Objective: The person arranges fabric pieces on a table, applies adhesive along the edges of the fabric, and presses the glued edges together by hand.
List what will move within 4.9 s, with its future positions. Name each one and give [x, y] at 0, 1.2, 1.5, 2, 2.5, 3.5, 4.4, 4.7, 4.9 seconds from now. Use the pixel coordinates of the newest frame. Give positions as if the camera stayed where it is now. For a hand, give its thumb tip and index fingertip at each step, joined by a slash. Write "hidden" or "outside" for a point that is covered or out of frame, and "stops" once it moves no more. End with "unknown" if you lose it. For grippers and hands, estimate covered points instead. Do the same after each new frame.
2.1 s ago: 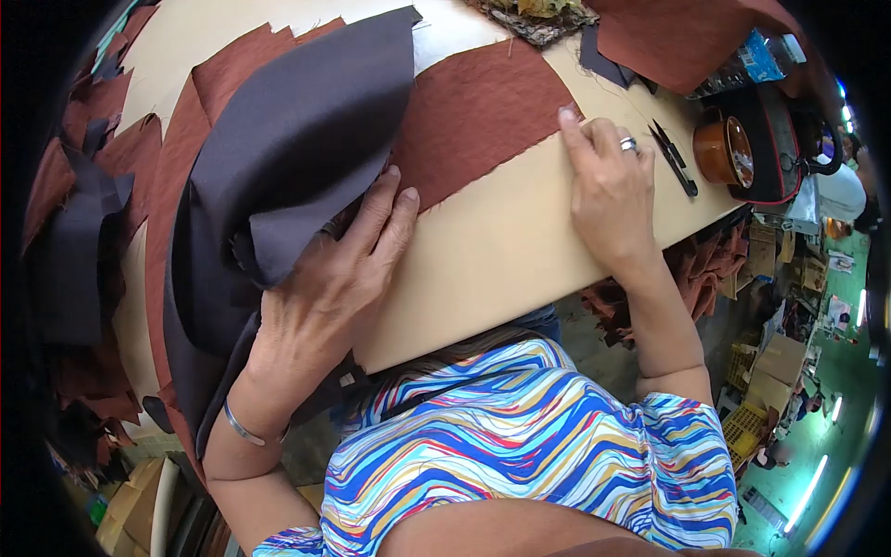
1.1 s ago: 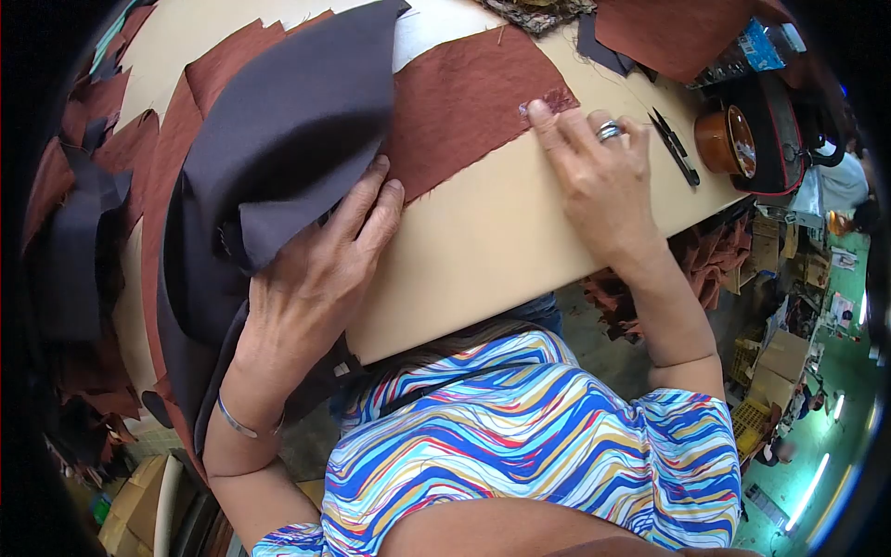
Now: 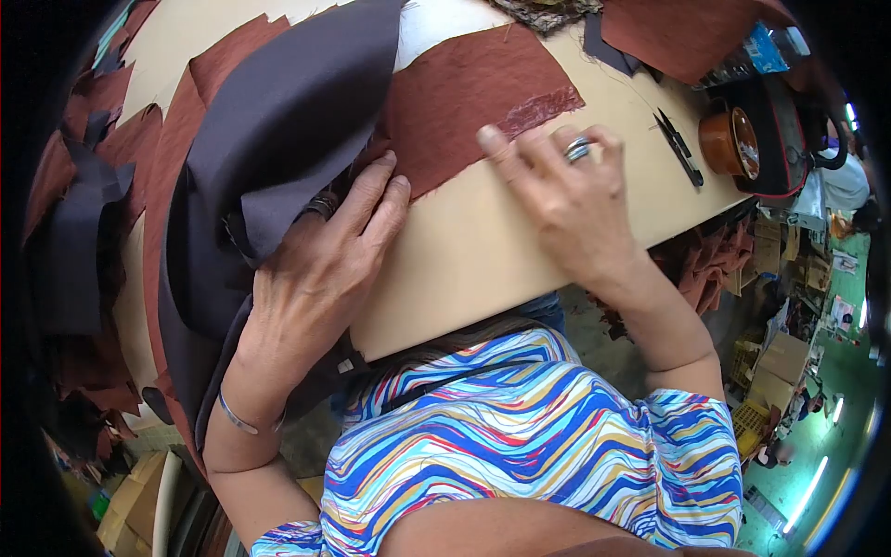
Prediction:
dark grey and rust-brown sewn fabric piece: [283, 139] [300, 153] [277, 162] [303, 146] [313, 139] [285, 147] [259, 166] [258, 173] [256, 184]
left hand: [355, 230]/[397, 181] [360, 264]/[401, 215] [329, 276]/[382, 216] [358, 242]/[393, 200] [388, 214]/[398, 193] [355, 226]/[366, 213] [334, 256]/[346, 219] [332, 264]/[344, 226] [327, 262]/[334, 233]
right hand: [527, 179]/[498, 137] [719, 182]/[734, 158] [731, 181]/[751, 164] [551, 201]/[557, 146] [455, 238]/[503, 141] [520, 147]/[546, 84] [441, 242]/[473, 142] [422, 255]/[423, 162] [408, 270]/[409, 177]

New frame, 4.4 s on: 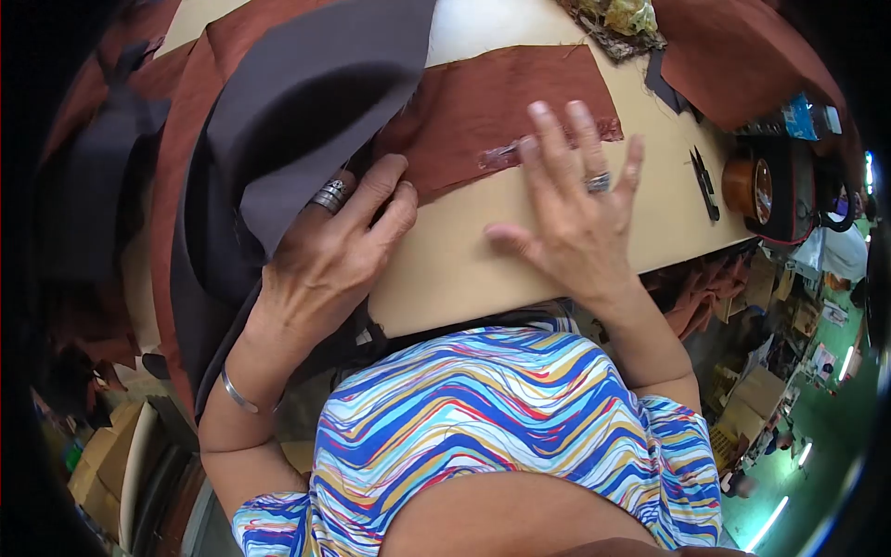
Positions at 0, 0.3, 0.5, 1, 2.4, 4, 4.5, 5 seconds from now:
dark grey and rust-brown sewn fabric piece: [313, 118] [311, 126] [307, 137] [302, 145] [309, 147] hidden [310, 114] [390, 30]
left hand: [378, 226]/[400, 190] [375, 233]/[397, 197] [370, 231]/[386, 202] [369, 229]/[382, 207] [354, 233]/[387, 164] unknown
right hand: [486, 229]/[531, 139] [466, 239]/[480, 148] [449, 251]/[463, 159] [427, 264]/[431, 180] [418, 272]/[423, 203] unknown

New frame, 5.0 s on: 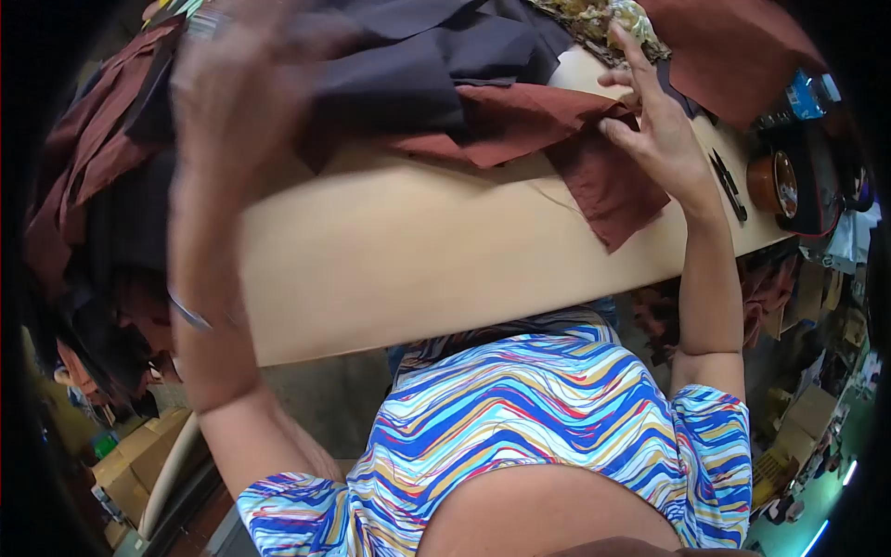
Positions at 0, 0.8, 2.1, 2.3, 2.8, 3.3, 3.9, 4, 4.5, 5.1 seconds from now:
dark grey and rust-brown sewn fabric piece: [418, 77] [447, 71] [410, 59] [398, 64] [399, 67] [400, 67] [402, 67] [403, 69] [420, 81] [408, 44]
black thread snips: [728, 185] [728, 185] [677, 137] [652, 125] [650, 138] [658, 125] [638, 109] [650, 112] [737, 195] [737, 195]
left hand: [319, 46]/outside [407, 63]/[404, 42] [590, 122]/[601, 114] [580, 133]/[609, 126] [580, 138]/[620, 59] [581, 146]/[605, 103] [587, 148]/[612, 113] [588, 150]/[615, 116] [596, 321]/[621, 306] [353, 100]/[383, 50]
right hand: [616, 125]/[616, 32] [641, 113]/[635, 63] [651, 134]/[699, 80] [631, 128]/[666, 68] [624, 148]/[674, 69] [634, 132]/[674, 55] [619, 127]/[637, 47] [638, 125]/[662, 54] [671, 188]/[696, 119] [766, 110]/[762, 49]

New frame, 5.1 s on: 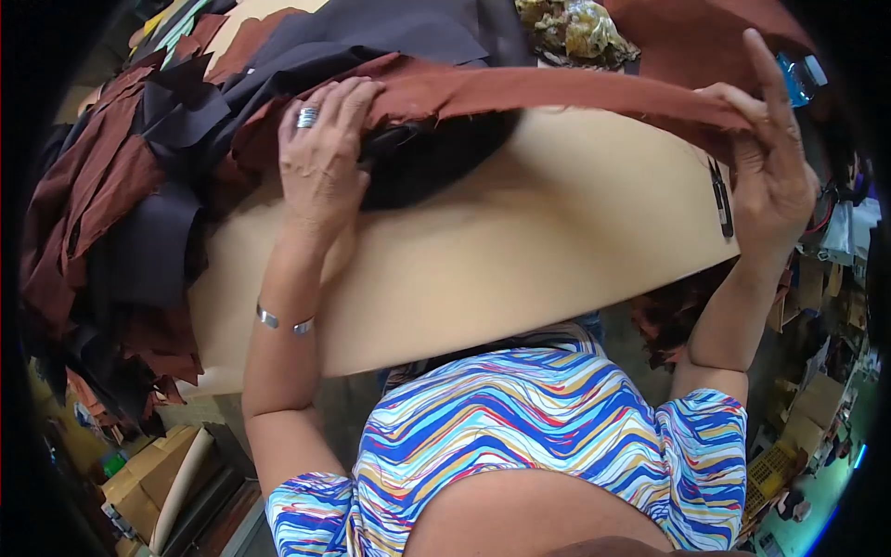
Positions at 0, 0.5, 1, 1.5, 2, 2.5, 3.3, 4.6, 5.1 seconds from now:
dark grey and rust-brown sewn fabric piece: [390, 77] [318, 51] [362, 153] [372, 138] [370, 145] [366, 149] [364, 150] [362, 161] [357, 173]
left hand: [342, 131]/[366, 83] [239, 178]/[288, 97] [464, 226]/[500, 182] [436, 219]/[500, 179] [438, 232]/[501, 199] [441, 227]/[501, 197] [431, 229]/[490, 197] [439, 240]/[474, 216] [437, 248]/[450, 233]
right hand: [740, 118]/[733, 56] [634, 50]/[597, 3] [653, 145]/[624, 102] [753, 194]/[774, 170] [761, 211]/[779, 192] [663, 199]/[646, 158] [655, 180]/[644, 142] [584, 211]/[556, 166] [559, 225]/[523, 179]

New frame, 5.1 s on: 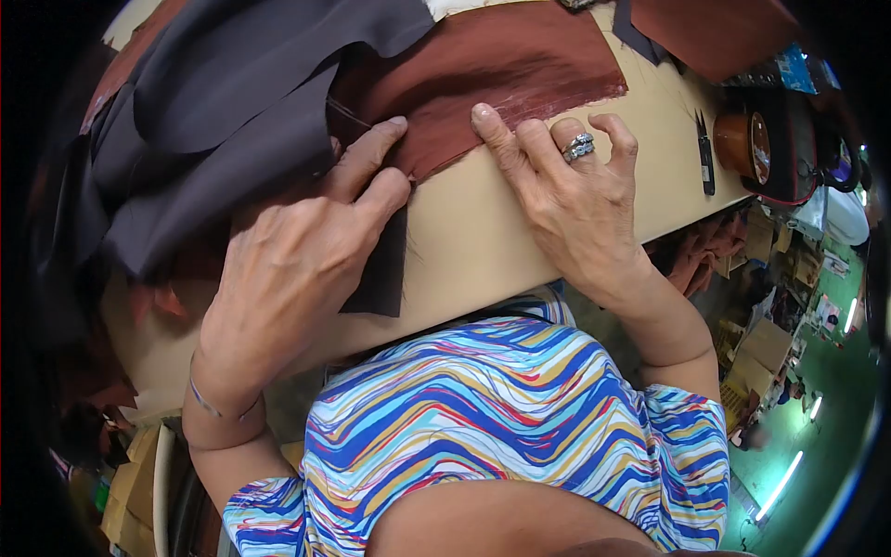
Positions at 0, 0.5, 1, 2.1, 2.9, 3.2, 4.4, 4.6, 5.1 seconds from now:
dark grey and rust-brown sewn fabric piece: [251, 118] [243, 128] [242, 126] [251, 111] [238, 130] [237, 126] [263, 80] [264, 71] [262, 68]
glue-crusted cardboard piece: outside outside outside outside outside outside outside outside [778, 175]
left hand: [357, 211]/[375, 189] [356, 209]/[370, 186] [362, 200]/[370, 182] [355, 209]/[366, 190] [381, 229]/[392, 195] [373, 226]/[383, 196] [374, 214]/[375, 196] [377, 210]/[382, 190] [359, 192]/[364, 169]
right hand: [527, 171]/[480, 108] [461, 213]/[447, 163] [473, 204]/[441, 173] [765, 139]/[765, 130] [478, 301]/[458, 169] [475, 298]/[462, 178] outside unknown

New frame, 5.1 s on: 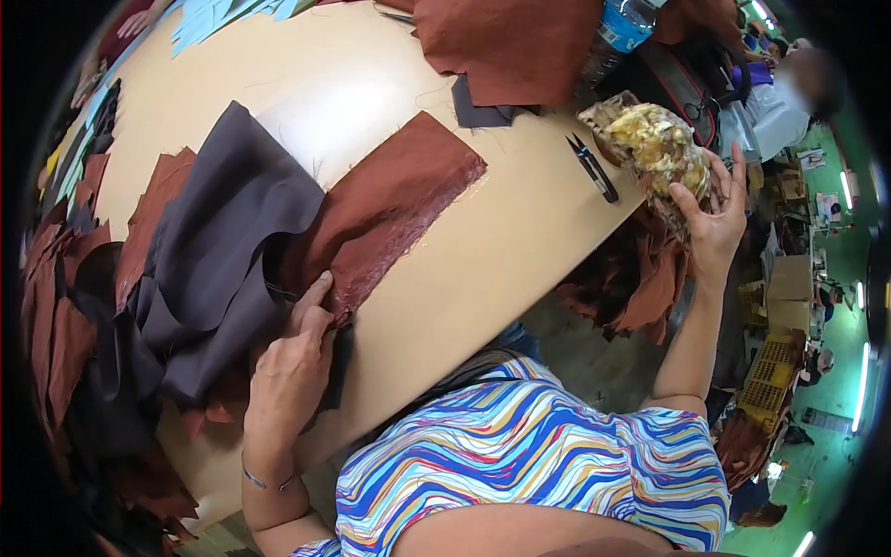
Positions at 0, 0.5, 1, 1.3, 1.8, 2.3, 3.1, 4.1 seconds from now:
dark grey and rust-brown sewn fabric piece: [237, 265] [237, 264] [232, 279] [217, 309] [217, 309] [217, 309] [224, 292] [259, 300]
glue-crusted cardboard piece: [651, 150] [650, 129] [662, 129] stops
left hand: [325, 336]/[322, 321] [328, 342]/[325, 326] [329, 340]/[326, 326] [359, 436]/[356, 415] unknown
right hand: [673, 181]/[726, 143] [659, 148]/[709, 116] [485, 230]/[465, 166] [450, 166]/[418, 115] [462, 144]/[441, 104] [459, 151]/[438, 114] [361, 176]/[295, 129] [391, 172]/[322, 116]

